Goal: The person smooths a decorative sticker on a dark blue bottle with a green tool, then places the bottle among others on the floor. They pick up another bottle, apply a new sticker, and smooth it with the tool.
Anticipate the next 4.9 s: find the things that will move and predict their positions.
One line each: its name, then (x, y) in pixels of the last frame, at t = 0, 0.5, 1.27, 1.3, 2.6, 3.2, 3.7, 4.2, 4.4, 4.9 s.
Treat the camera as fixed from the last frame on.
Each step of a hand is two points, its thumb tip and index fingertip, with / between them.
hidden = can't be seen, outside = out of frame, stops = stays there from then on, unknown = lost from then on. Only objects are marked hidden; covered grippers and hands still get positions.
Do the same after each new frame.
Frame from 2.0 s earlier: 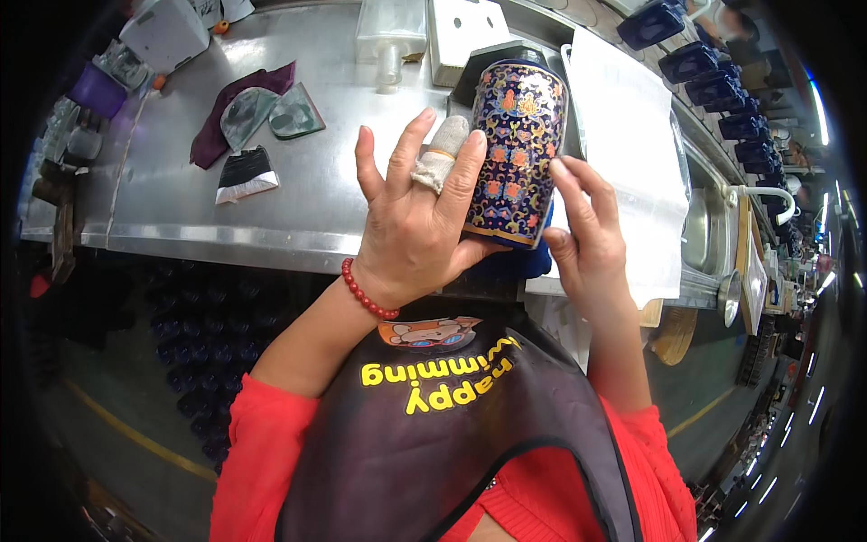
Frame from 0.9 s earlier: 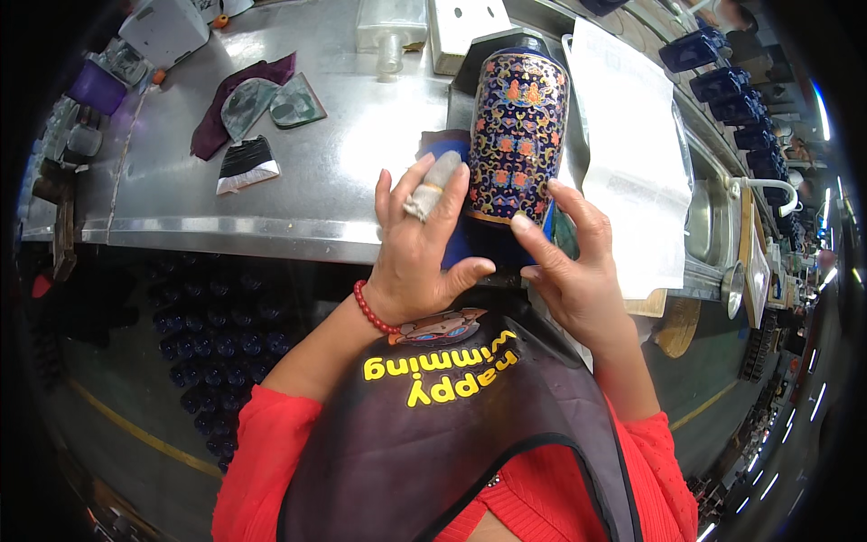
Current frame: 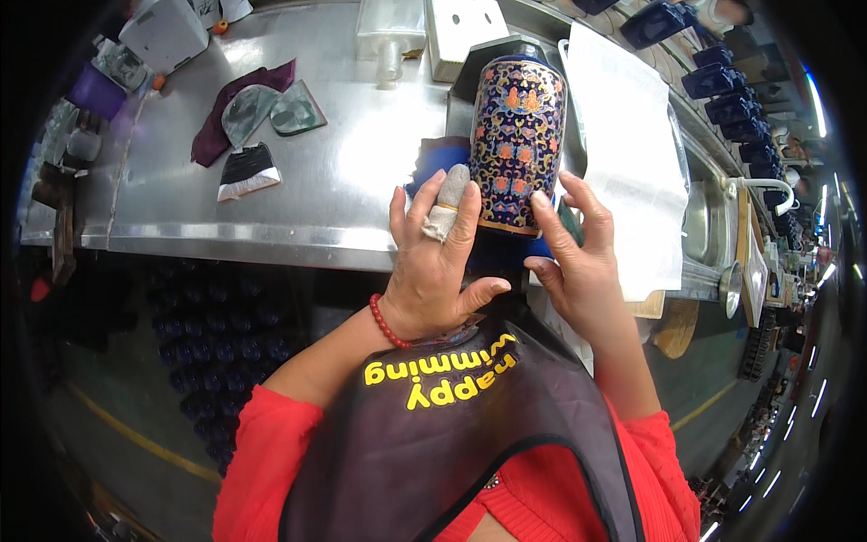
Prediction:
left hand: (512, 291)/(475, 185) (509, 290)/(474, 182) (563, 284)/(556, 175) (570, 287)/(569, 178) (583, 241)/(558, 130) (565, 179)/(504, 70) (553, 159)/(492, 61) (552, 162)/(502, 63) (553, 163)/(503, 61) (566, 210)/(545, 76)
right hand: (528, 261)/(528, 202) (522, 250)/(518, 192) (535, 215)/(550, 164) (536, 214)/(547, 164) (531, 219)/(552, 161) (529, 219)/(551, 163) (547, 172)/(564, 110) (534, 130)/(539, 72) (532, 128)/(537, 70) (548, 132)/(567, 67)

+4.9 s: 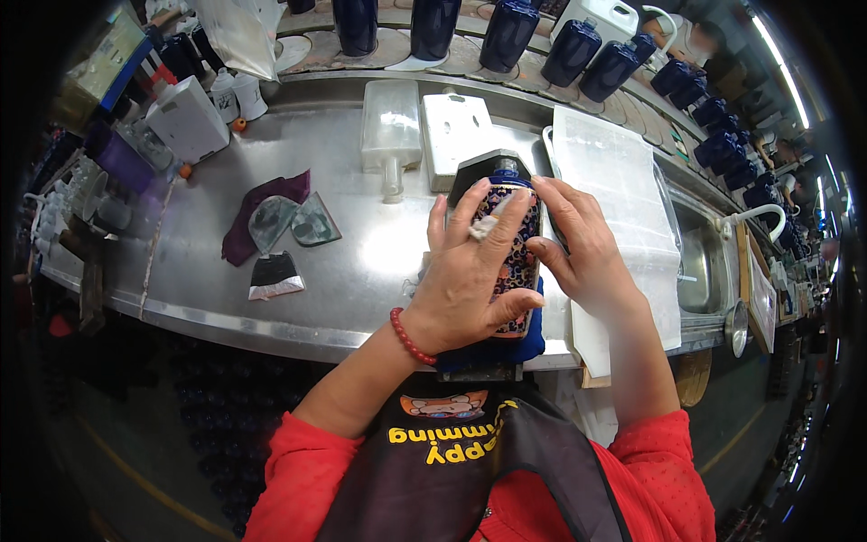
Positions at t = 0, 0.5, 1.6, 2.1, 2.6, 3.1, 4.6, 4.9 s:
green scraper tool: hidden hidden (503, 250) (555, 307) (555, 309) (534, 329) (544, 319) (525, 309)
left hand: (545, 314)/(517, 196) (535, 284)/(498, 176) (494, 335)/(451, 249) (502, 342)/(467, 266) (492, 357)/(506, 324) (480, 349)/(483, 310) (482, 329)/(448, 255) (475, 328)/(467, 269)
right hand: (528, 243)/(537, 180) (521, 247)/(526, 194) (515, 265)/(514, 257) (543, 314)/(547, 294) (540, 320)/(548, 298) (534, 329)/(541, 317) (533, 329)/(540, 311) (522, 319)/(524, 301)

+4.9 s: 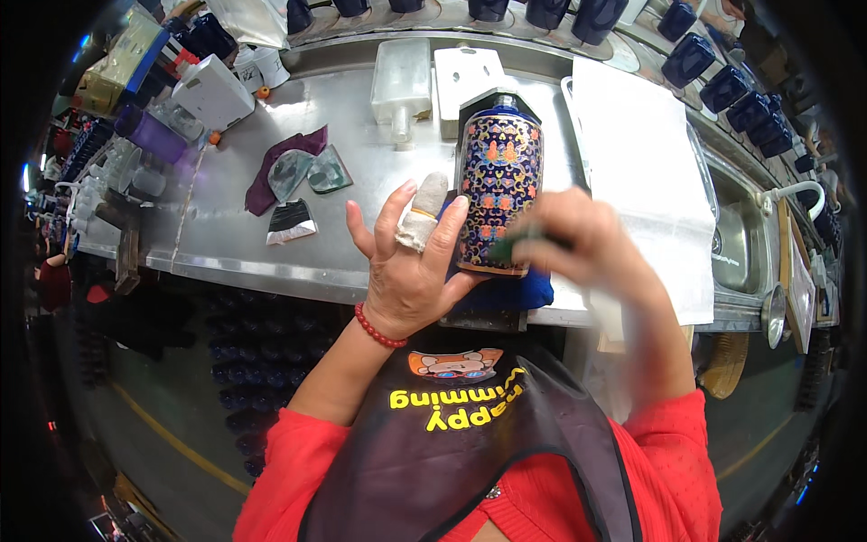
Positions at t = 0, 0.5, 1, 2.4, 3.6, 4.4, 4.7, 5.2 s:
green scraper tool: (518, 245) (503, 202) (534, 171) (533, 172) (565, 129) (509, 215) (537, 164) (561, 191)
left hand: (477, 272)/(461, 205) (474, 270)/(451, 208) (489, 276)/(449, 197) (473, 268)/(446, 203) (473, 271)/(431, 219) (462, 273)/(427, 260) (478, 269)/(437, 248) (499, 306)/(460, 183)
right hand: (516, 257)/(516, 235) (512, 201)/(500, 193) (527, 178)/(533, 161) (535, 174)/(526, 155) (545, 166)/(548, 146) (525, 213)/(526, 195) (541, 173)/(545, 152) (554, 190)/(555, 178)

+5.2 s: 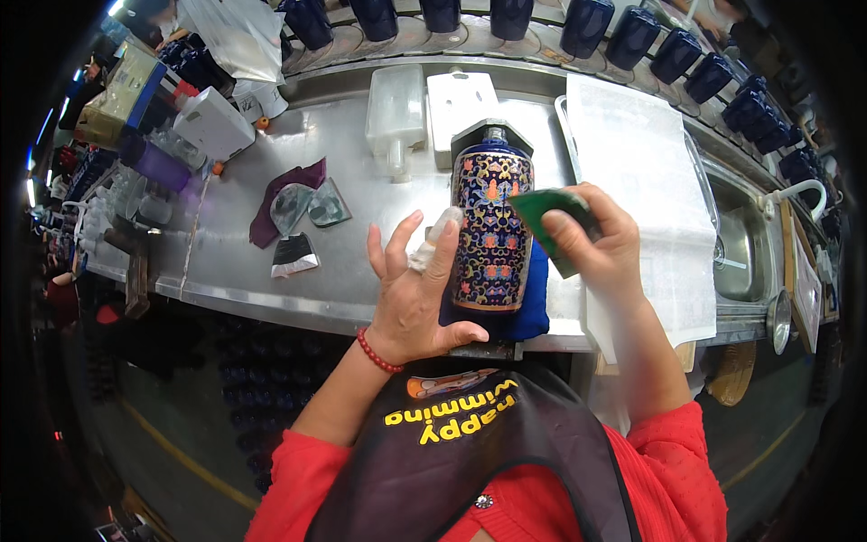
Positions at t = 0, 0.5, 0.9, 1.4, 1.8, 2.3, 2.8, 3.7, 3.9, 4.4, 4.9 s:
left hand: (494, 338)/(452, 221) (503, 315)/(479, 190) (494, 291)/(477, 203) (497, 283)/(480, 209) (502, 280)/(483, 205) (503, 292)/(479, 214) (512, 318)/(484, 208) (522, 283)/(494, 172) (529, 278)/(510, 167) (526, 290)/(489, 194) (535, 285)/(497, 183)

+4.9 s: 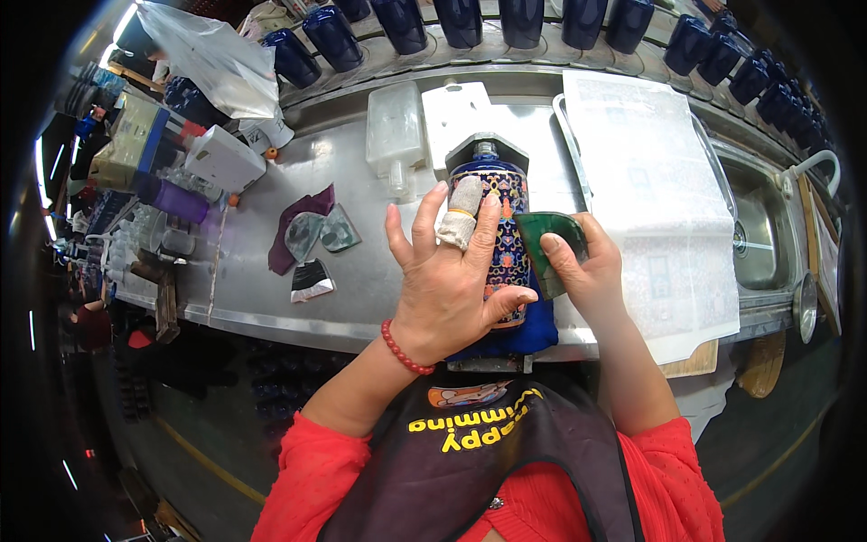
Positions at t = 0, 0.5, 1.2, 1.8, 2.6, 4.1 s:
left hand: (536, 299)/(490, 199) (544, 298)/(479, 195) (544, 290)/(480, 192) (535, 260)/(479, 172) (526, 263)/(481, 172) (532, 295)/(495, 186)

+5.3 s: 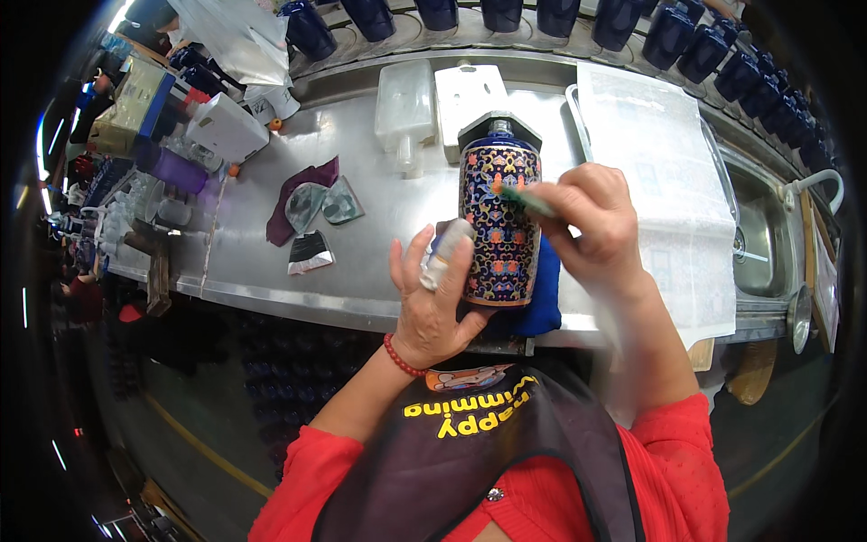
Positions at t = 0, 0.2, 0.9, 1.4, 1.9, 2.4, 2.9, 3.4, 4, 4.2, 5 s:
green scraper tool: (530, 202) (515, 251) (554, 254) (521, 350) (544, 203) (521, 230) (522, 201) (591, 191) (576, 217) (525, 225) (543, 176)
left hand: (493, 308)/(466, 240) (496, 302)/(454, 227) (497, 300)/(455, 221) (501, 300)/(454, 217) (500, 302)/(467, 230) (490, 304)/(457, 241) (505, 316)/(480, 239) (503, 234)/(525, 168) (465, 244)/(491, 187) (451, 254)/(467, 198) (442, 147)/(474, 143)
right hand: (543, 225)/(542, 207) (510, 247)/(501, 220) (555, 288)/(546, 271) (529, 328)/(518, 310) (532, 241)/(527, 222) (530, 246)/(521, 224) (525, 192)/(532, 176) (585, 192)/(585, 189) (568, 224)/(569, 212) (523, 209)/(522, 186) (542, 176)/(543, 158)

